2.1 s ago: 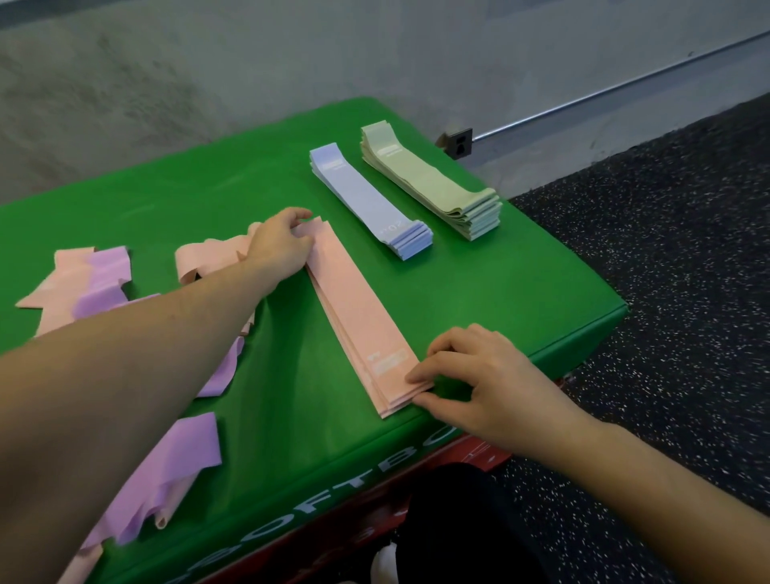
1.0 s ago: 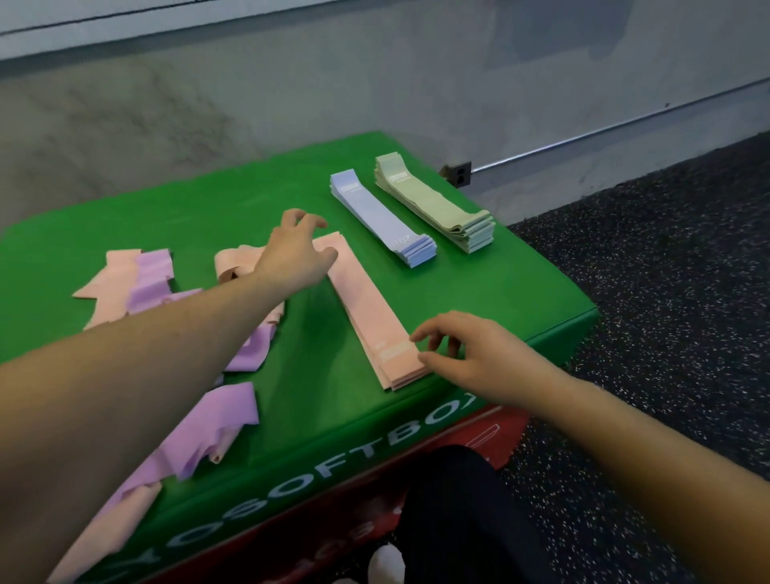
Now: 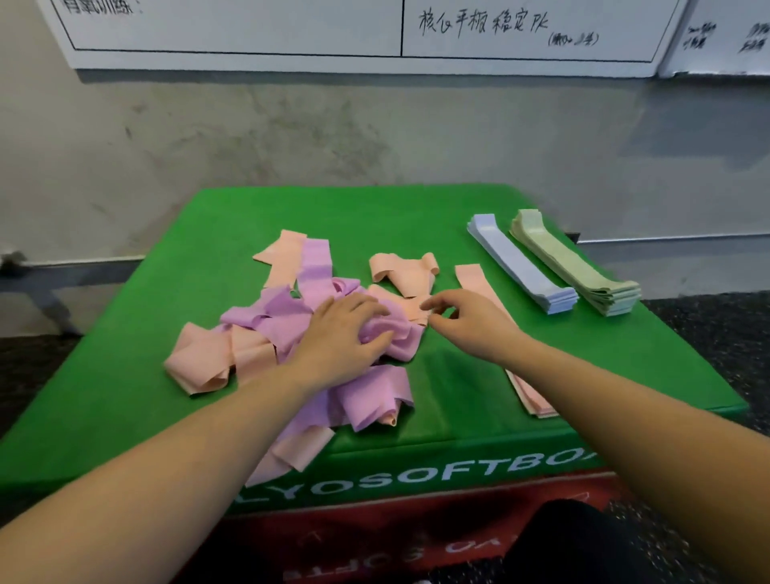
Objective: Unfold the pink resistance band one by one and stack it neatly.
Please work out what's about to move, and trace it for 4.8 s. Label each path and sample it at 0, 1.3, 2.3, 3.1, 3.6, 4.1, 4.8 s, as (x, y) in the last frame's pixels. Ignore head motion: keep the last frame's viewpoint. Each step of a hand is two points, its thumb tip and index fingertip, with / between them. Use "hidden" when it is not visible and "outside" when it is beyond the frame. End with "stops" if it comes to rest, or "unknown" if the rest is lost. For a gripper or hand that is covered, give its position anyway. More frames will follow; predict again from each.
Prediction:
pink resistance band: (404, 272) (412, 312) (484, 386) (502, 489) (481, 471) (488, 524) (531, 572)
left hand: (394, 330)/(392, 310) (409, 347)/(385, 279) (482, 323)/(481, 311) (513, 412)/(489, 431) (467, 390)/(471, 420) (457, 431)/(465, 464) (600, 505)/(592, 514)
right hand: (428, 316)/(418, 308) (421, 328)/(441, 330) (487, 301)/(487, 316) (597, 436)/(598, 425) (574, 429)/(537, 429) (590, 447)/(584, 452) (580, 459)/(600, 476)

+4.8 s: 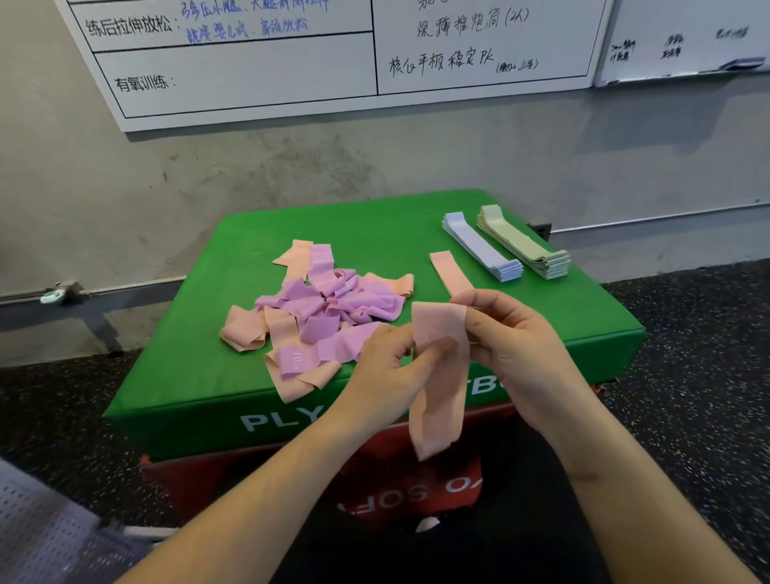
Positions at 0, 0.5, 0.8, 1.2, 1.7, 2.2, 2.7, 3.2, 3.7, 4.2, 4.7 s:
pink resistance band: (438, 379) (439, 347) (445, 335) (452, 310) (458, 285) (469, 275) (468, 296) (466, 303) (471, 300) (454, 287) (454, 287)
left hand: (457, 329)/(463, 343) (417, 287)/(432, 285) (420, 259)/(433, 257) (419, 247)/(425, 245) (427, 240)/(438, 237) (435, 235)/(443, 235) (441, 252)/(440, 241) (433, 256)/(438, 250) (457, 250)/(457, 246) (400, 272)/(405, 265) (296, 314)/(299, 315)
right hand: (453, 316)/(449, 309) (458, 319)/(432, 326) (452, 355)/(448, 367) (478, 345)/(490, 330) (508, 340)/(490, 329) (505, 310)/(502, 309) (496, 340)/(489, 333) (499, 343)/(492, 336) (501, 330)/(495, 326) (485, 295)/(479, 290) (366, 312)/(358, 306)

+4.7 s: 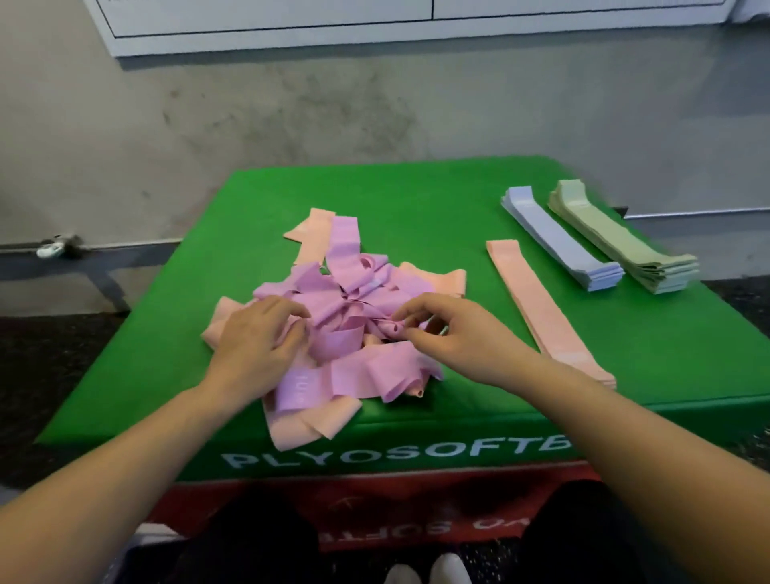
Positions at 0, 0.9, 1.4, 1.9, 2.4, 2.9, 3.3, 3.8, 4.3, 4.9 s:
pink resistance band: (301, 415) (292, 379) (341, 332) (377, 282) (381, 340) (419, 333) (476, 326) (514, 342) (500, 340) (546, 339)
left hand: (304, 320)/(309, 320) (269, 338)/(287, 330) (295, 355)/(298, 328) (340, 313)/(348, 302) (304, 290)/(326, 251) (368, 303)/(374, 264) (410, 300)/(396, 278) (443, 238)/(443, 237) (485, 233)/(501, 237) (536, 247)/(570, 253)
right hand: (404, 332)/(394, 324) (298, 389)/(306, 384) (362, 270)/(365, 265) (401, 220)/(385, 215) (411, 276)/(415, 291) (483, 249)/(462, 220) (492, 257)/(471, 224) (525, 264)/(530, 225) (543, 275)/(552, 263) (599, 207)/(606, 215)

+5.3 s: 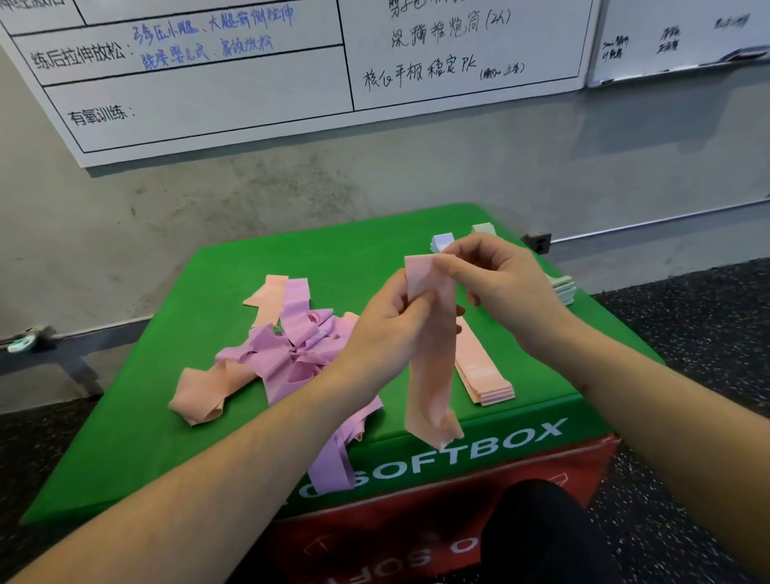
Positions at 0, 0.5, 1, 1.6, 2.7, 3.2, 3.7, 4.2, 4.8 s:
pink resistance band: (432, 352) (459, 313) (453, 315) (449, 312) (466, 319) (463, 335) (423, 296) stops
pink resistance band: hidden hidden hidden hidden (361, 429) (361, 429) (361, 429) (347, 417) (331, 403)
purple resistance band: (339, 448) (339, 448) (339, 448) (339, 448) (339, 448) (339, 448) (339, 448) (339, 429) (318, 318)
left hand: (429, 294)/(444, 273) (429, 252)/(439, 243) (395, 265)/(390, 251) (387, 273)/(389, 259) (434, 271)/(433, 268) (427, 280)/(423, 276) (422, 283)/(427, 279) (336, 376)/(335, 373) (307, 405)/(309, 401)
right hand: (440, 259)/(443, 261) (472, 373)/(475, 344) (517, 363)/(508, 339) (543, 345)/(557, 329) (502, 372)/(493, 367) (495, 395)/(487, 392) (463, 371)/(453, 364) (355, 413)/(344, 381) (324, 278)/(328, 275)

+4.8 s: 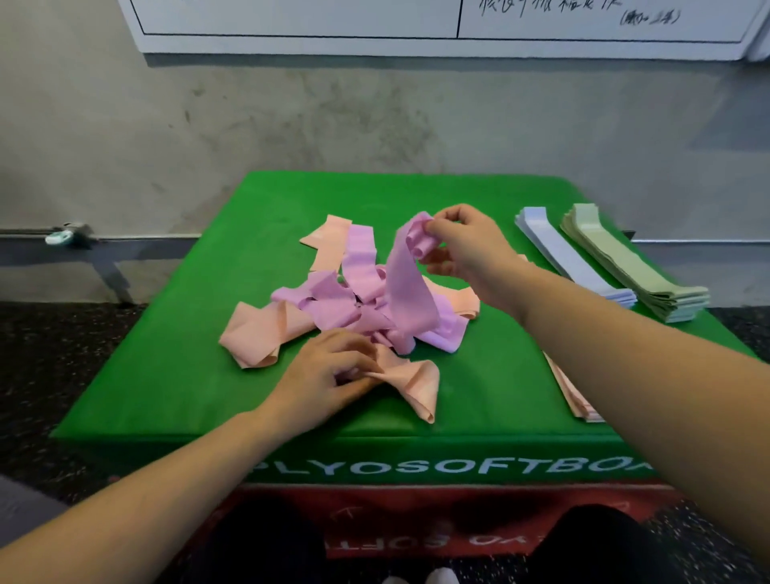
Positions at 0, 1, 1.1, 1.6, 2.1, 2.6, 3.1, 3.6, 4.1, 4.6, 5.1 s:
pink resistance band: (407, 379) (458, 320) (461, 323) (502, 355) (520, 402) (546, 421) (690, 495) (606, 517) (680, 576) (560, 544) (506, 460)
purple resistance band: (409, 277) (435, 323) stops
left hand: (380, 375)/(378, 370) (424, 367)/(402, 312) (420, 378)/(404, 324) (481, 367)/(473, 345) (423, 331)/(425, 340) (406, 345)/(424, 391) (474, 361)/(477, 372) (613, 425)/(633, 436) (693, 450)/(550, 365) (555, 393)/(576, 394) (463, 335)/(498, 344)
right hand: (425, 230)/(433, 227) (511, 266)/(489, 272) (532, 264)/(501, 268) (539, 282)/(512, 295) (577, 356)/(562, 366) (675, 387)/(634, 407) (622, 357)/(587, 351) (625, 344)/(617, 332) (646, 393)/(620, 377) (607, 406)/(604, 392) (569, 508)/(562, 497)

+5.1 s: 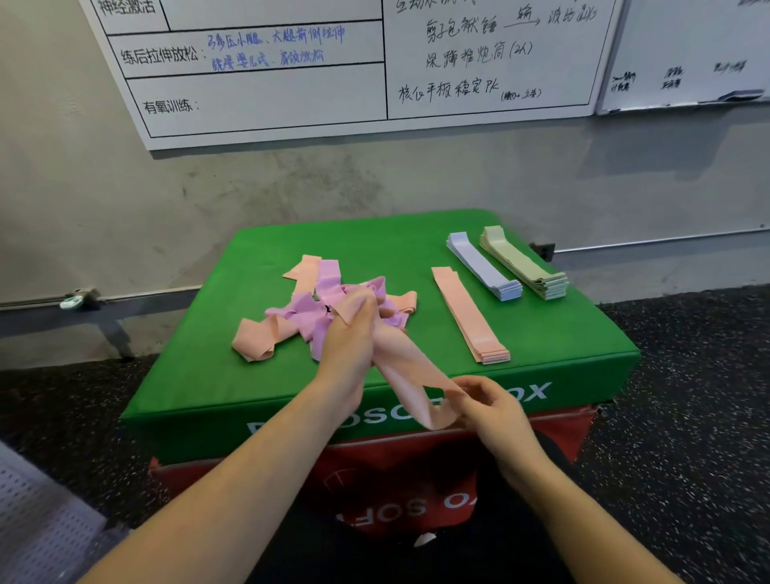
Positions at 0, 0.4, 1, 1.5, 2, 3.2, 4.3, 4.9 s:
pink resistance band: (403, 364) (409, 367) (414, 354) (440, 325) (461, 297) (474, 313) (477, 311) (455, 288)
left hand: (370, 299)/(390, 302) (362, 314)/(377, 310) (365, 303)/(371, 299) (396, 280)/(396, 282) (421, 273)/(416, 261) (445, 273)/(445, 264) (451, 269)/(449, 263) (391, 284)/(392, 281)
right hand: (448, 394)/(446, 391) (468, 396)/(443, 395) (464, 398)/(468, 381) (497, 387)/(484, 364) (515, 337)/(508, 329) (495, 351)/(491, 349) (494, 351)/(488, 341) (436, 316)/(430, 313)

